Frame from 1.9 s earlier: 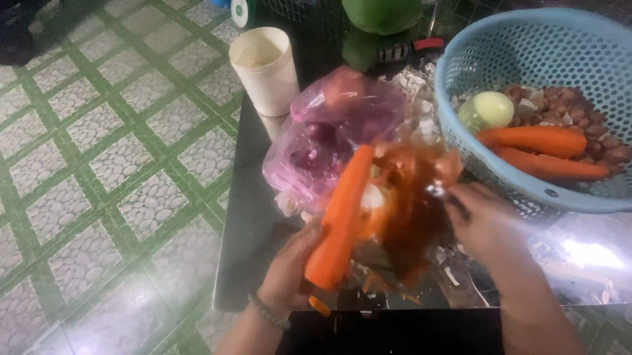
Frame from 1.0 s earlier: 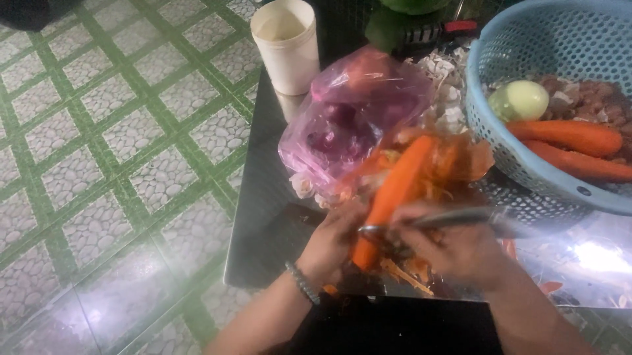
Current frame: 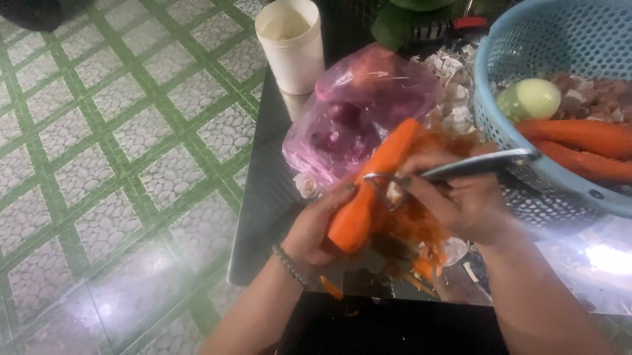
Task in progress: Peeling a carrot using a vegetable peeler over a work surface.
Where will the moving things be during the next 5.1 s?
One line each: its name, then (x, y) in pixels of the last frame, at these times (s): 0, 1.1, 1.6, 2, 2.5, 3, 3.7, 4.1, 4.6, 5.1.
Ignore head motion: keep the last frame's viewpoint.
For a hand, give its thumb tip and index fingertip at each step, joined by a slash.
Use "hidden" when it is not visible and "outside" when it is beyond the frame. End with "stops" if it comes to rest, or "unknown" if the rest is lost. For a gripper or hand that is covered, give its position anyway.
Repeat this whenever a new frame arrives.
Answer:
large orange carrot: (374, 187) (385, 207) (373, 208) (383, 196) (385, 196) (380, 197) (378, 212) (380, 195) (380, 204) (373, 219)
metal vegetable peeler: (454, 170) (499, 132) (484, 153) (412, 251) (402, 259) (419, 256) (487, 156) (410, 251) (420, 252) (468, 167)
left hand: (349, 190)/(372, 183) (356, 202)/(378, 193) (353, 195)/(378, 191) (355, 190)/(379, 183) (353, 190)/(375, 183) (354, 189)/(385, 194) (355, 203)/(374, 187) (357, 191)/(380, 190) (359, 201)/(380, 190) (357, 212)/(376, 198)
right hand: (407, 186)/(401, 191) (452, 144)/(451, 142) (437, 168)/(436, 159) (388, 232)/(387, 217) (377, 249)/(375, 236) (391, 238)/(389, 220) (434, 174)/(430, 169) (383, 238)/(378, 225) (394, 228)/(392, 217) (439, 165)/(435, 168)

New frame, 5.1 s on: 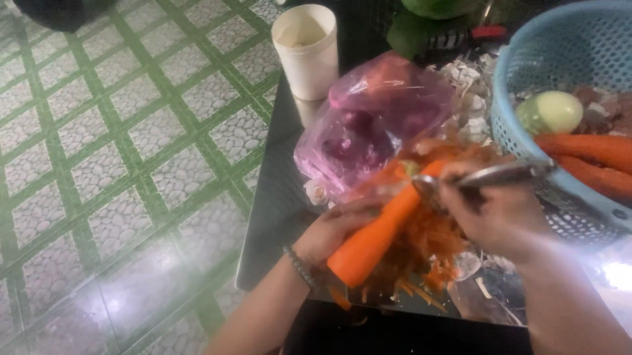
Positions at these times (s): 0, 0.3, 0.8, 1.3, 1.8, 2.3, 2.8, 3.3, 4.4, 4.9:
large orange carrot: (383, 227) (382, 228) (388, 211) (385, 210) (383, 216) (380, 223) (376, 219) (382, 229) (381, 234) (374, 192)
metal vegetable peeler: (484, 177) (535, 167) (418, 275) (438, 251) (487, 192) (537, 136) (513, 182) (543, 133) (531, 153) (554, 166)
left hand: (367, 219)/(386, 205) (368, 223)/(391, 210) (368, 199)/(396, 183) (369, 204)/(393, 188) (371, 209)/(391, 194) (366, 214)/(389, 199) (369, 206)/(398, 200) (367, 220)/(389, 209) (374, 213)/(408, 188) (354, 179)/(379, 166)
right hand: (453, 175)/(449, 178) (472, 170)/(471, 169) (399, 251)/(396, 242) (412, 243)/(406, 233) (437, 191)/(435, 194) (476, 152)/(472, 154) (456, 197)/(454, 192) (478, 147)/(476, 142) (469, 174)/(466, 169) (508, 165)/(496, 161)

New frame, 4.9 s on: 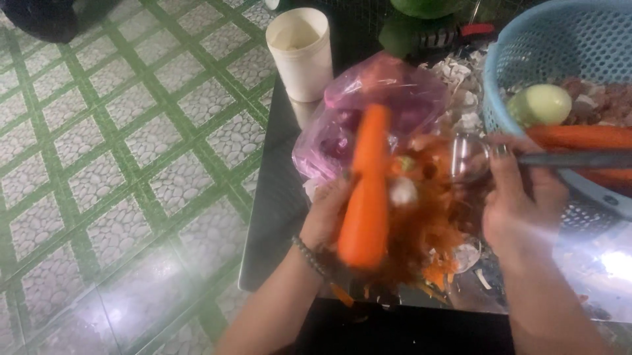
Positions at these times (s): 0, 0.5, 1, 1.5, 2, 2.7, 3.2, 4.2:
large orange carrot: (367, 189) (399, 196) (385, 196) (392, 215) (392, 213) (400, 212) (407, 204) (402, 189)
metal vegetable peeler: (538, 159) (516, 198) (471, 229) (553, 163) (480, 207) (550, 156) (556, 168) (446, 206)
left hand: (348, 178)/(372, 164) (386, 238)/(377, 170) (378, 219)/(379, 172) (384, 245)/(390, 179) (386, 250)/(399, 178) (387, 242)/(403, 180) (384, 238)/(405, 179) (371, 220)/(391, 182)
right hand: (495, 159)/(484, 156) (485, 174)/(464, 172) (436, 213)/(426, 193) (483, 157)/(469, 160) (467, 182)/(453, 175) (491, 163)/(482, 164) (491, 166)/(479, 174) (435, 190)/(433, 188)

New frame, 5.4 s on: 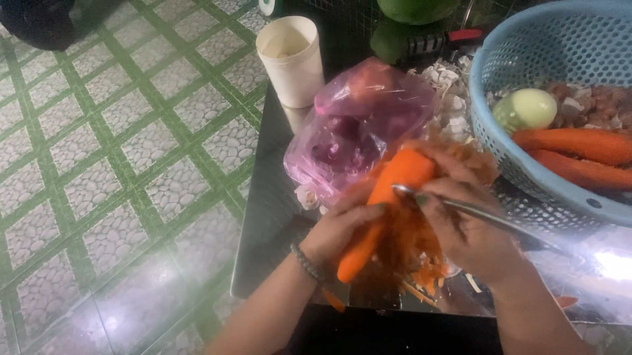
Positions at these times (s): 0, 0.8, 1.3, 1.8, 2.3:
large orange carrot: (383, 209) (385, 210) (383, 221) stops
metal vegetable peeler: (474, 212) (477, 193) (464, 209) (487, 179) (511, 165)
left hand: (376, 210)/(387, 191) (387, 224)/(386, 183) (371, 206)/(392, 197) (378, 220)/(387, 189) (389, 241)/(391, 184)
right hand: (435, 200)/(426, 197) (449, 183)/(439, 177) (444, 193)/(434, 185) (443, 186)/(436, 180) (438, 186)/(433, 185)

